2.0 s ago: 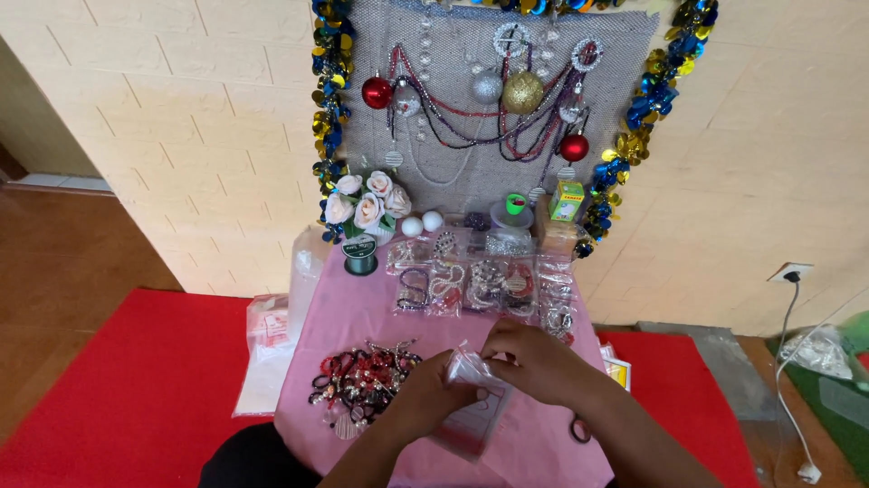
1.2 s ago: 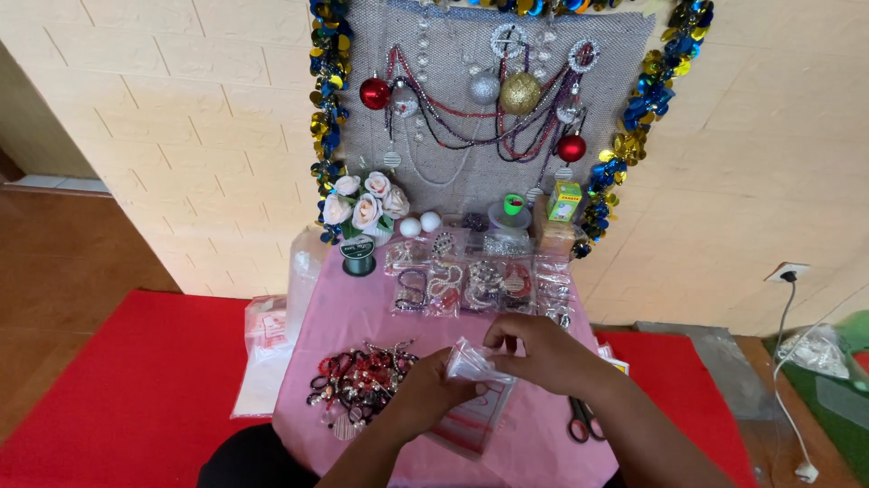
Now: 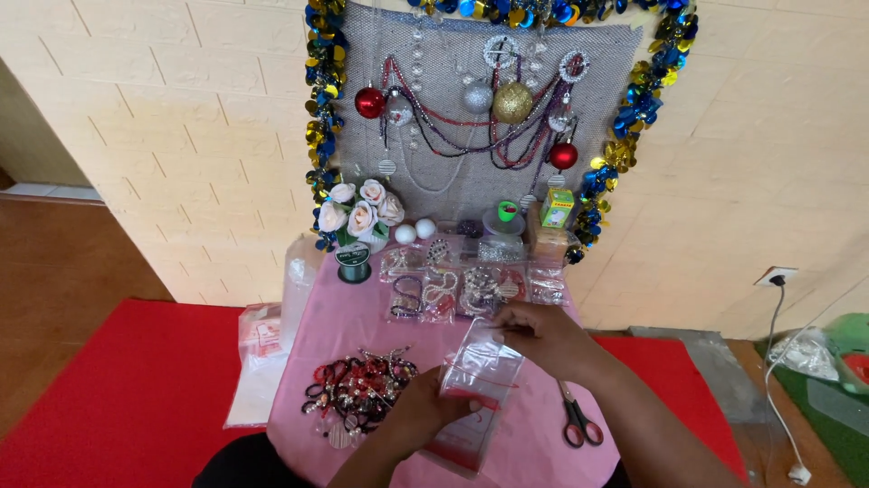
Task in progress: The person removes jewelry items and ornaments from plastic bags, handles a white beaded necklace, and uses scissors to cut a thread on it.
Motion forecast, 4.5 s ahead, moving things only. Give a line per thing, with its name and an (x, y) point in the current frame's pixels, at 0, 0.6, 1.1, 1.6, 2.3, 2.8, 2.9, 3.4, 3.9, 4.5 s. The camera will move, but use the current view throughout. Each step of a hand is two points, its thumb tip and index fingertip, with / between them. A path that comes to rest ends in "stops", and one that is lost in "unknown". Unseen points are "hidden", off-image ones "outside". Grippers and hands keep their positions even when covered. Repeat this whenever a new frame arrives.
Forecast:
pack of small plastic zip bags: (462, 424) (457, 430) (411, 447) (424, 435) (444, 410) (456, 390) (455, 386) (421, 318) (358, 287) (359, 302)
small clear zip bag with red strip: (482, 363) (496, 352) (500, 358) (495, 389) (490, 404) (490, 404) (490, 404) (490, 404) (486, 396) (496, 393)
left hand: (476, 402)/(477, 385) (472, 415)/(472, 407) (424, 430)/(424, 418) (437, 420)/(433, 411) (454, 397)/(440, 391) (465, 389)/(461, 375) (458, 387)/(458, 366) (419, 313)/(424, 295) (363, 265)/(328, 263) (365, 280)/(342, 274)
right hand: (495, 337)/(489, 333) (519, 318)/(508, 317) (517, 331)/(512, 335) (512, 365)/(506, 367) (486, 355)/(471, 347) (474, 367)/(458, 363) (469, 378)/(455, 357) (477, 313)/(469, 285) (496, 402)/(487, 385) (480, 412)/(485, 395)

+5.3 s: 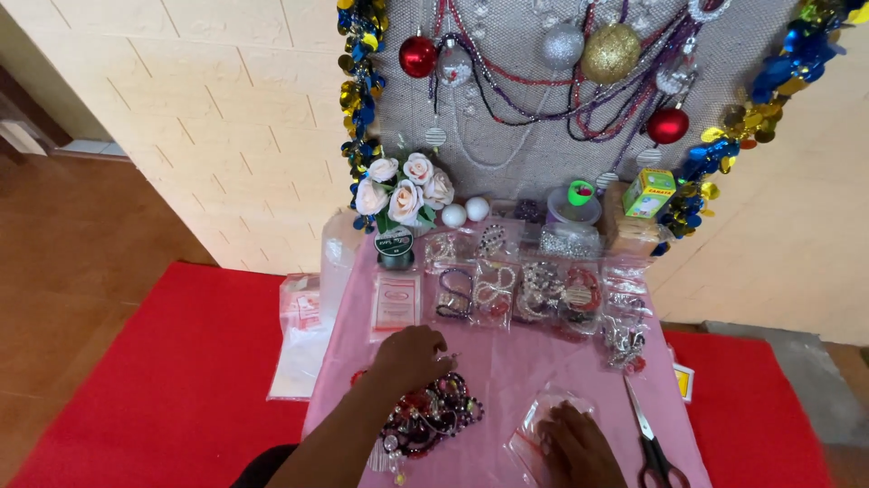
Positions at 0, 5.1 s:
left hand: (455, 362)/(441, 350) outside

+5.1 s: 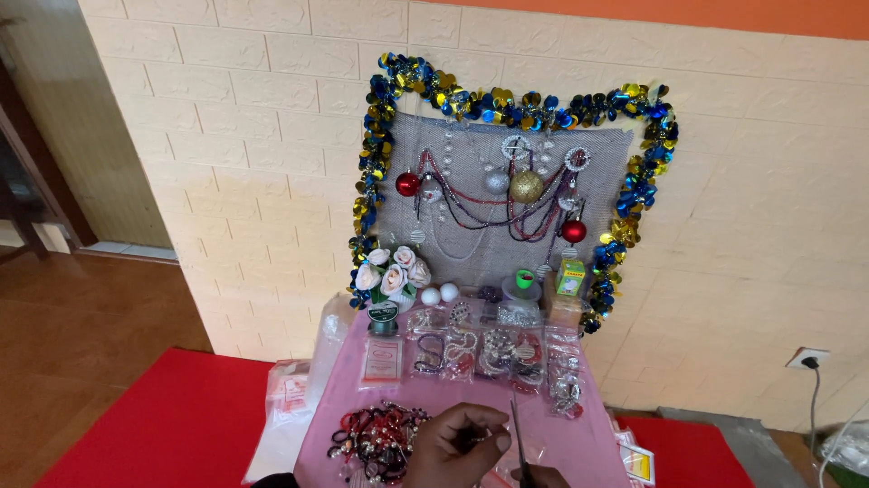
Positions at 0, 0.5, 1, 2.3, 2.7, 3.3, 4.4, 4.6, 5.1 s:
white and silver beaded necklace: (478, 436) (480, 451) (471, 444) (458, 446) (467, 423) (470, 407) (503, 386) (509, 385) (548, 362)
black-handled scissors: hidden hidden (519, 459) hidden (558, 459) (555, 436) stops
left hand: (507, 435)/(506, 420) (509, 441)/(511, 435) (494, 433)/(499, 428) (483, 386)/(490, 371) (486, 352)/(494, 338) (459, 305)/(465, 292) (492, 373)/(497, 366) (473, 380)/(475, 371) (497, 469)/(489, 462)

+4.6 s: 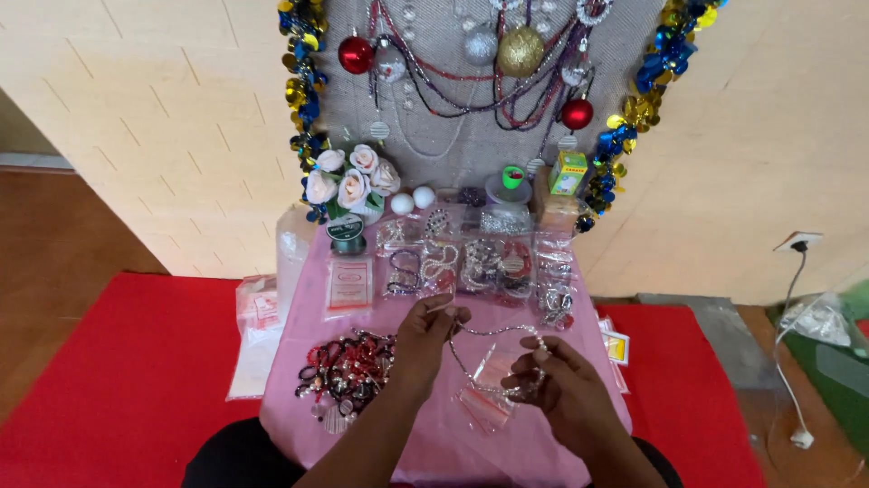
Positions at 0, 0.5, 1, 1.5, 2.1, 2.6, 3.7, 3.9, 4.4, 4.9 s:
small clear zip bag with red strip: (490, 384) (495, 376) (463, 364) (457, 358) (470, 361) (470, 361) (479, 385) (479, 404) (475, 418) (475, 416)
small clear zip bag with red strip: (485, 405) (487, 391) (455, 355) (446, 350) (470, 350) stops
white and silver beaded necklace: (500, 359) (550, 307) (548, 310) (490, 358) (485, 441) stops
left hand: (451, 313)/(453, 301) (481, 391)/(471, 384) (481, 406)/(478, 379) (469, 394)/(471, 368) (387, 367)/(388, 341) (397, 377)/(395, 344) (476, 378)/(481, 377) (468, 384)/(485, 384) (477, 394)/(478, 394) (473, 400)/(466, 407)
right hand: (537, 353)/(522, 346) (584, 334)/(568, 327) (569, 346)/(559, 329) (504, 417)/(494, 392) (500, 412)/(495, 396) (514, 392)/(507, 387) (505, 378)/(497, 371) (496, 406)/(490, 410) (480, 408)/(487, 414) (480, 407)/(485, 417)

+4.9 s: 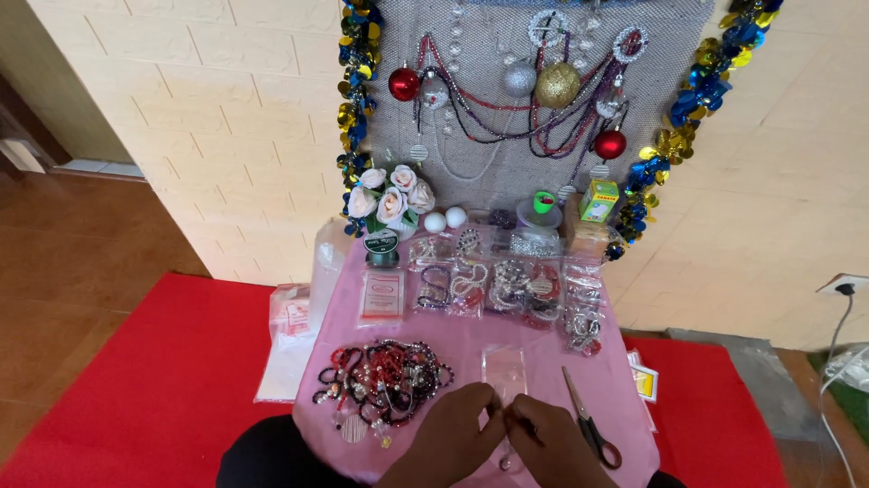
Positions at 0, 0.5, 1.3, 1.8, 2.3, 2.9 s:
small clear zip bag with red strip: (504, 431) (509, 420) (503, 409) (523, 419) (530, 411) (519, 373)
left hand: (502, 415)/(494, 422) (494, 422)/(493, 419) (518, 433)/(509, 359) (509, 414)/(510, 409) (521, 410)/(520, 402) (530, 416)/(516, 352)
right hand: (508, 424)/(512, 434) (525, 418)/(534, 416) (523, 412)/(518, 411) (550, 404)/(527, 417) (542, 405)/(543, 413) (545, 369)/(549, 377)

